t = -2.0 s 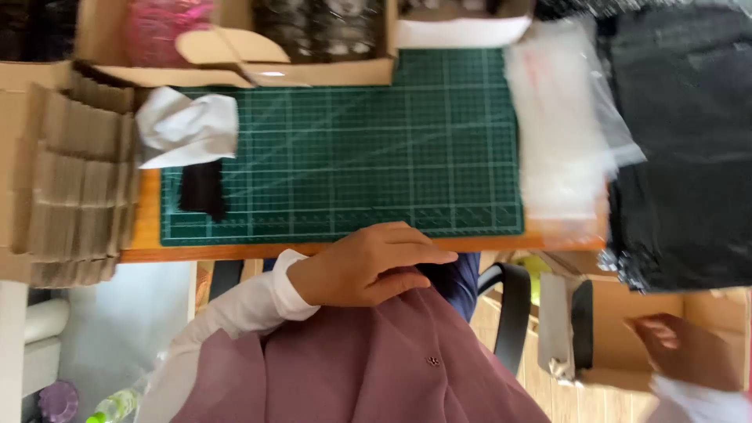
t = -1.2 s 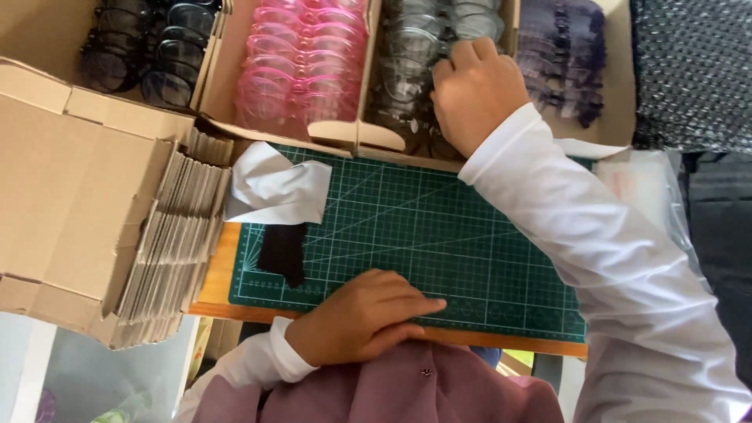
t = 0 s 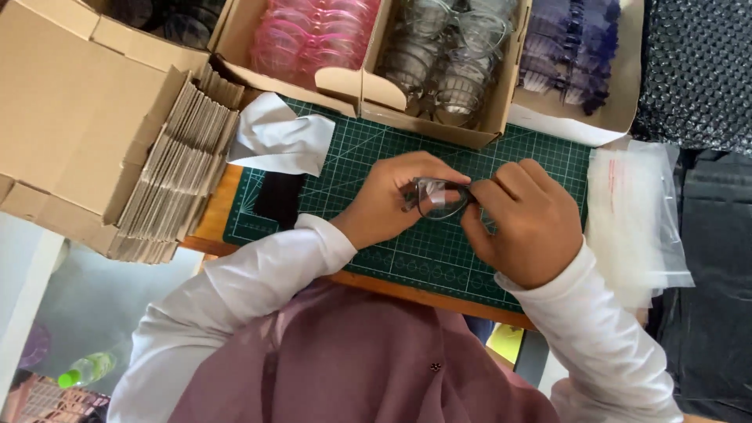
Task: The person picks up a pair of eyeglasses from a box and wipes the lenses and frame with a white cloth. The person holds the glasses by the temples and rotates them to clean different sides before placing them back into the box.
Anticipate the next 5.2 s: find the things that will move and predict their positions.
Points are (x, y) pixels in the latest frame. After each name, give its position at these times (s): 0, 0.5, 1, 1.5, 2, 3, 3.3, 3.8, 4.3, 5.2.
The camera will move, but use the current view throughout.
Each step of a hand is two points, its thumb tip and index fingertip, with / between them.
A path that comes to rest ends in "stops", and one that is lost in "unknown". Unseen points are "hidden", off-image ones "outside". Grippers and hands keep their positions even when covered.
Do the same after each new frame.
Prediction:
grey translucent eyeglasses: (452, 195) (479, 169) (473, 169) (479, 171) (471, 135) (480, 115) (482, 118) (478, 173) (490, 141) (494, 109)
left hand: (455, 196)/(467, 181) (459, 166)/(470, 155) (435, 151)/(456, 134) (444, 185)/(459, 131) (401, 130)/(419, 133) (392, 128)/(402, 124) (390, 122)/(400, 120) (404, 124)/(398, 43) (406, 108)/(418, 76) (405, 112)/(418, 120)
right hand: (473, 188)/(484, 204) (489, 171)/(483, 169) (477, 205)/(499, 169) (524, 187)/(520, 172) (536, 160)/(532, 158) (550, 142)/(560, 130) (557, 145)/(567, 131) (563, 136)/(549, 158) (571, 121)/(564, 157) (563, 145)/(579, 140)

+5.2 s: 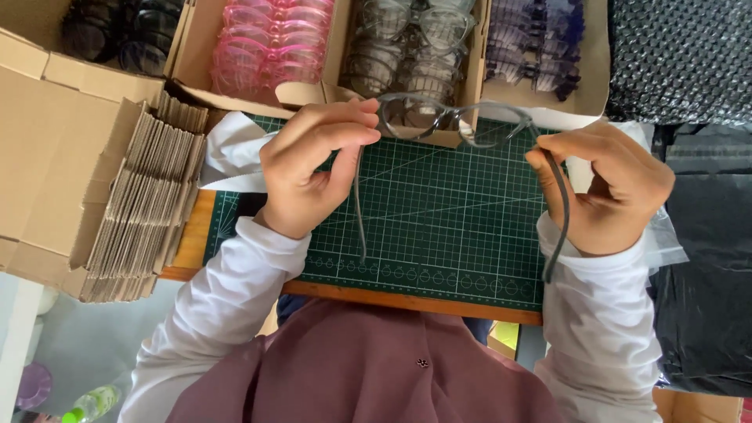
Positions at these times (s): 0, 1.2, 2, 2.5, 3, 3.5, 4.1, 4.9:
grey translucent eyeglasses: (452, 118) (438, 90) (453, 134) (456, 126) (450, 129) (455, 217) (458, 176) (443, 161)
left hand: (362, 129)/(374, 138) (414, 182)/(432, 193) (376, 137)/(327, 68) (357, 135)/(360, 126) (359, 148)/(363, 136) (357, 122)/(369, 111) (345, 100)/(363, 104) (380, 151)/(372, 134)
right hand: (529, 146)/(543, 141) (438, 198)/(451, 177) (525, 202)/(501, 212) (563, 174)/(541, 180) (555, 171)/(544, 163) (547, 142)/(526, 140) (541, 126)/(518, 117) (557, 143)/(569, 154)

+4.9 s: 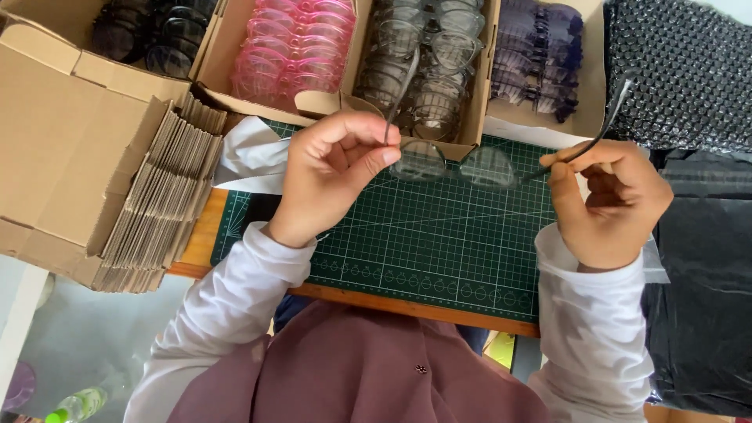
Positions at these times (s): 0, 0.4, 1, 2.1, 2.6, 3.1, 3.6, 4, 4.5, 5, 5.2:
grey translucent eyeglasses: (454, 167) (469, 148) (470, 139) (430, 140) (357, 206) (244, 179) (294, 157) (346, 153) (437, 171) (447, 160) (455, 165)
white cleaning cloth: (253, 157) (253, 157) (253, 157) (253, 157) (253, 157) (253, 157) (247, 141) (431, 211) (507, 193) (500, 182) (504, 172)
left hand: (397, 154)/(391, 138) (417, 205)/(421, 208) (424, 218)/(433, 220) (357, 146)/(286, 86) (320, 203)/(289, 166) (201, 213)/(171, 205) (233, 171)/(233, 165) (282, 161)/(279, 153) (376, 173)/(380, 162) (387, 170)/(392, 163) (409, 184)/(412, 177)
right hand: (559, 156)/(570, 166) (574, 144)/(581, 140) (557, 155)/(568, 174) (514, 258)/(522, 239) (510, 217)/(505, 204) (311, 185)/(313, 176) (274, 163)/(262, 166) (454, 136)/(429, 165) (557, 145)/(540, 174) (531, 181)/(530, 183) (518, 198)/(532, 184)

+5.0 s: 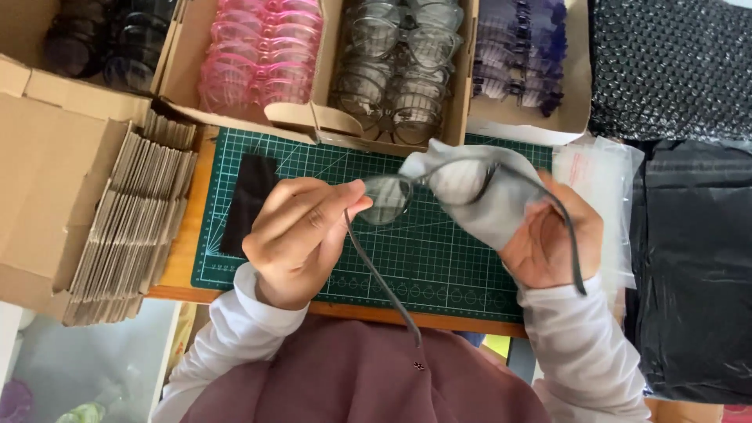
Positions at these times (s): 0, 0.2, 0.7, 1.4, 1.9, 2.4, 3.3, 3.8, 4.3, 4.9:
grey translucent eyeglasses: (419, 183) (431, 183) (450, 198) (475, 203) (464, 202) stops
white cleaning cloth: (482, 192) (484, 184) (488, 192) (539, 199) (507, 211) (526, 203) (512, 209) (531, 198) (537, 209) (517, 209)
left hand: (358, 195)/(361, 190) (380, 213)/(382, 208) (411, 241)/(420, 238) (429, 248)/(431, 246) (423, 243)/(424, 243) (420, 249)/(427, 250) (405, 226)/(418, 232) (394, 234)/(414, 237) (400, 247)/(415, 250) (404, 242)/(418, 245)
right hand: (513, 190)/(512, 192) (499, 209)/(514, 196) (463, 197)/(501, 165) (501, 184)/(525, 160) (478, 196)/(491, 180) (512, 185)/(527, 169) (516, 186)/(521, 174) (518, 178)/(524, 165) (486, 194)/(491, 181) (518, 179)/(526, 158)

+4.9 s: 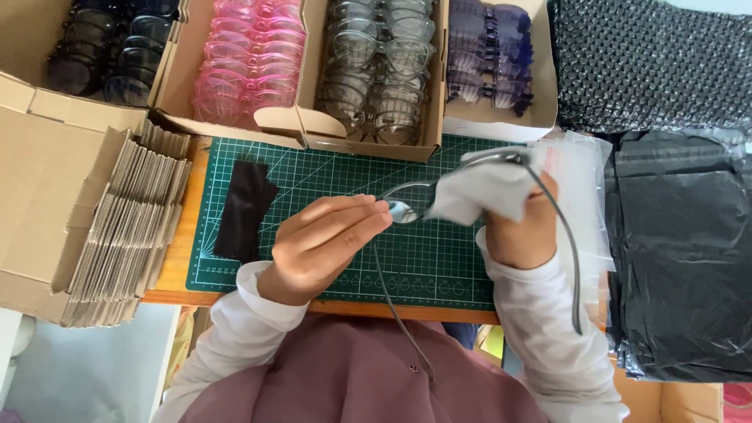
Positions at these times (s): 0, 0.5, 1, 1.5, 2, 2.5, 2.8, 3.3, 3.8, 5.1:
grey translucent eyeglasses: (436, 188) (435, 184) (438, 185) (445, 172) (445, 169) (460, 172) (460, 177) (457, 166) (457, 176) (434, 168)
white cleaning cloth: (484, 188) (483, 187) (494, 172) (434, 213) (435, 195) (435, 205) (433, 208) (449, 198) (432, 206) (456, 202)
left hand: (379, 218)/(393, 221) (373, 217)/(389, 215) (390, 223)/(402, 226) (384, 227)/(399, 224) (399, 225)/(413, 223) (404, 226)/(418, 227) (399, 225)/(412, 223) (398, 226)/(414, 224) (396, 229)/(407, 227) (410, 231)/(417, 236)
right hand: (488, 166)/(493, 145) (451, 179)/(455, 166) (451, 188)/(448, 177) (410, 205)/(403, 206) (425, 196)/(423, 182) (410, 196)/(403, 190) (410, 195)/(399, 203) (436, 185)/(425, 185) (407, 202)/(398, 196) (435, 184)/(445, 183)

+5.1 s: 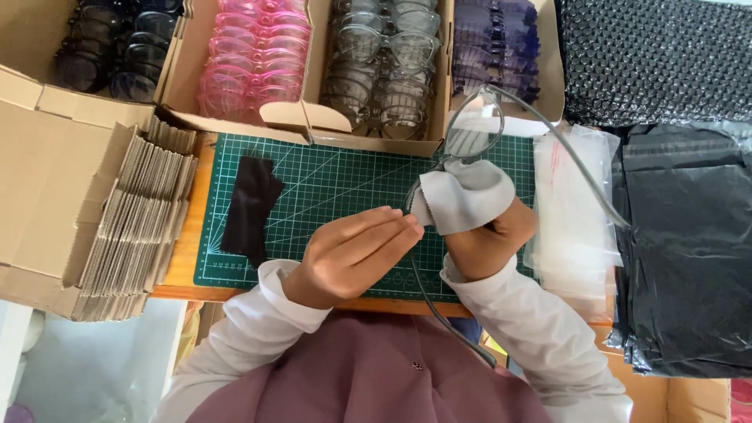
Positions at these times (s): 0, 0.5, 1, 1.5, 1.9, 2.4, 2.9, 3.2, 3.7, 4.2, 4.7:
grey translucent eyeglasses: (443, 162) (439, 160) (424, 146) (446, 174) (444, 170) (443, 186) (442, 187) (431, 188) (432, 186) (425, 189) (435, 199)
white cleaning cloth: (464, 196) (457, 196) (536, 168) (486, 184) (484, 182) (519, 167) (582, 195) (555, 175) (534, 167) (499, 169) (579, 163)
left hand: (419, 225)/(425, 230) (418, 217)/(416, 227) (390, 217)/(399, 215) (403, 230)/(414, 236) (402, 226)/(409, 234) (391, 222)/(403, 226) (385, 212)/(399, 206) (375, 207)/(387, 211) (385, 209)/(394, 208) (381, 213)/(386, 211) (389, 203)/(395, 195)
right hand: (443, 178)/(454, 177) (443, 186)/(453, 181) (515, 168)/(523, 160) (457, 170)/(475, 165) (458, 167)/(471, 166) (506, 134)/(499, 143) (617, 231)/(626, 197) (546, 169)/(573, 188) (507, 144)/(498, 160) (479, 150)/(474, 159) (570, 133)/(561, 135)

